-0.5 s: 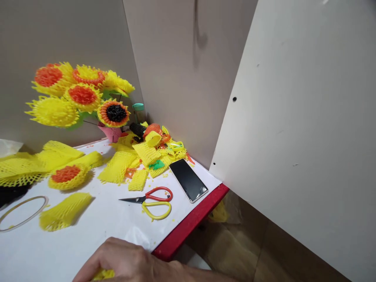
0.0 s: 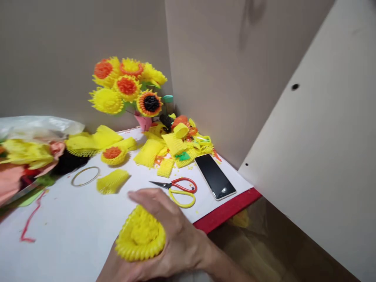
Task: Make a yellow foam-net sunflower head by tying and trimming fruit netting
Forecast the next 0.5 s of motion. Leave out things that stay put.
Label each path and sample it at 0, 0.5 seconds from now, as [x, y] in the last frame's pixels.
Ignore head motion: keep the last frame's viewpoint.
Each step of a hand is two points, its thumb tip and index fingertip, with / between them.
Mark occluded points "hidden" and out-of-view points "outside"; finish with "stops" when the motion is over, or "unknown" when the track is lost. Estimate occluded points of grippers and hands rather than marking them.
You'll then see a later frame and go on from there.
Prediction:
rolled yellow foam-net flower head: [140, 233] [130, 222]
right hand: outside/[128, 198] [107, 268]/[134, 183]

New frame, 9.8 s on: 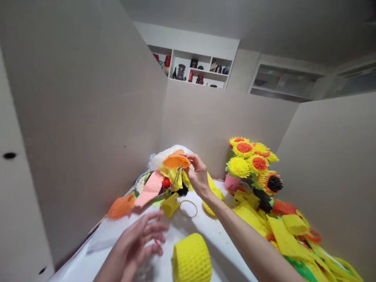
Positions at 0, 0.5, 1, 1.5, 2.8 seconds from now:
large orange foam net sleeve: [176, 161] [166, 189] [179, 170] [189, 161] [188, 202]
small orange foam net sleeve: [122, 207] [122, 207] [122, 207] [122, 207] [145, 206]
green artificial stem with leaves: hidden [157, 220] [165, 194] [161, 183] [168, 178]
right hand: [183, 163]/[183, 160] [168, 193]/[168, 186] [181, 169]/[181, 166] [191, 158]/[190, 157] [193, 193]/[187, 188]

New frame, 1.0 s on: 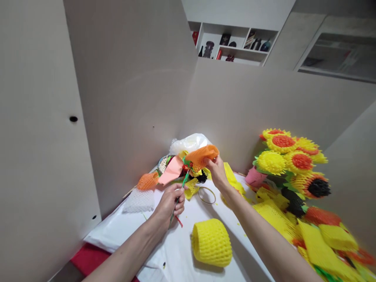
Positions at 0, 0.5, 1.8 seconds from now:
large orange foam net sleeve: [201, 155] [211, 147] [213, 186]
small orange foam net sleeve: [148, 181] [148, 181] [172, 181]
green artificial stem with leaves: [186, 175] [182, 165] [194, 160]
left hand: [185, 183]/[187, 189] [179, 179]/[179, 178] [174, 177]/[163, 161]
right hand: [204, 154]/[203, 151] [215, 145]/[213, 144] [219, 178]/[212, 173]

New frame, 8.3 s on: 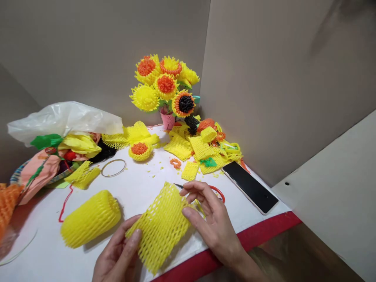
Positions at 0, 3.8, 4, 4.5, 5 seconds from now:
red and yellow handled scissors: [203, 194] [203, 194] [199, 196] [198, 199] [194, 222]
flat yellow foam net piece: [160, 227] [154, 236] [145, 232] [138, 231] [130, 234]
right hand: [183, 207]/[184, 188] [195, 193]/[189, 179] [209, 197]/[205, 192] [208, 205]/[203, 200] [206, 270]/[182, 216]

